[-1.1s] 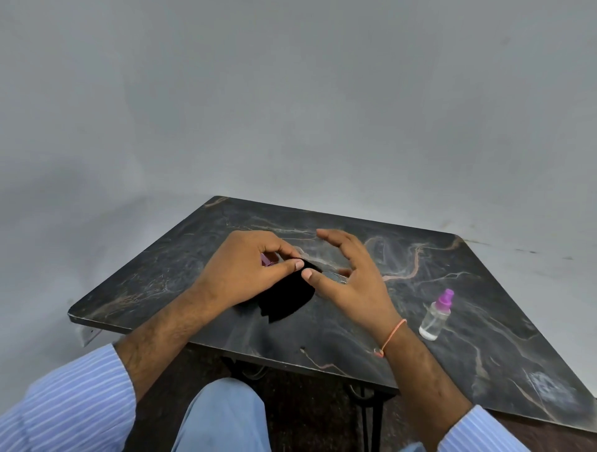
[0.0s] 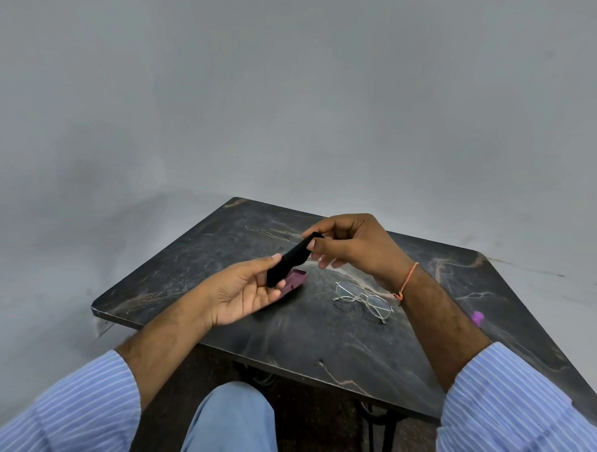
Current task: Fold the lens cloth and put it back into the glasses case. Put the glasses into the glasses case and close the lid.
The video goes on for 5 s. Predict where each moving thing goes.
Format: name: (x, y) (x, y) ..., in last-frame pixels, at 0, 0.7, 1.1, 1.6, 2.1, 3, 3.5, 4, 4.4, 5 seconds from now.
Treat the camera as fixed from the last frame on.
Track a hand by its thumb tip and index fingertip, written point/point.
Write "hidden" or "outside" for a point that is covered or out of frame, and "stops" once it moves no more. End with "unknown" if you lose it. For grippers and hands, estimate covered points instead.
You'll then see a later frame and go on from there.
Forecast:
black lens cloth: (292, 258) (274, 260) (270, 277) (277, 287) (292, 298) (296, 304) (300, 308) (300, 308) (301, 307) (307, 309)
purple glasses case: (290, 281) (290, 281) (290, 281) (277, 275) (299, 287) (310, 290) (315, 290) stops
left hand: (281, 260)/(291, 267) (263, 268)/(260, 248) (266, 295)/(258, 269) (258, 302)/(266, 275) (272, 303)/(278, 285) (279, 304)/(281, 295) (278, 321)/(275, 319) (279, 319)/(280, 315) (283, 325)/(283, 289) (284, 317)/(283, 277)
right hand: (310, 242)/(308, 236) (291, 253)/(292, 243) (293, 269)/(289, 261) (299, 290)/(299, 280) (317, 303)/(316, 292) (309, 322)/(310, 313) (319, 326)/(317, 323) (320, 323)/(321, 322) (322, 323)/(322, 321) (355, 307)/(369, 288)

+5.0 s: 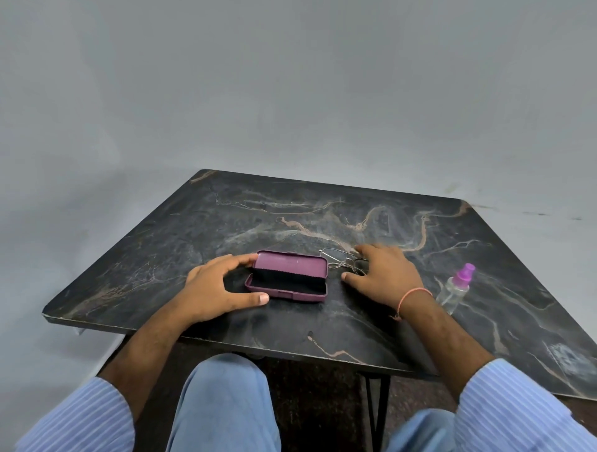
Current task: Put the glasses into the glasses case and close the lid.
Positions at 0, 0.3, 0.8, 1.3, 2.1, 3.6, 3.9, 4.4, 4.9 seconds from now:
purple glasses case: (288, 276) (290, 278) (289, 278) (281, 276) (282, 277) (291, 288) (291, 289) (310, 290) (356, 301)
metal-framed glasses: (348, 261) (345, 263) (323, 241) (271, 289) (276, 291) hidden hidden hidden hidden
left hand: (265, 296)/(260, 252) (268, 301)/(263, 268) (267, 306)/(262, 272) (266, 306)/(261, 270) (267, 311)/(256, 263) (263, 293)/(261, 280) (264, 298)/(260, 282) (285, 309)/(283, 273) (330, 317)/(331, 279)
right hand: (341, 273)/(354, 251) (348, 268)/(350, 265) (336, 247)/(335, 247) (286, 280)/(287, 269) (289, 281)/(288, 269) (307, 301)/(311, 278) (307, 304)/(313, 276) (336, 311)/(339, 270) (383, 322)/(388, 283)

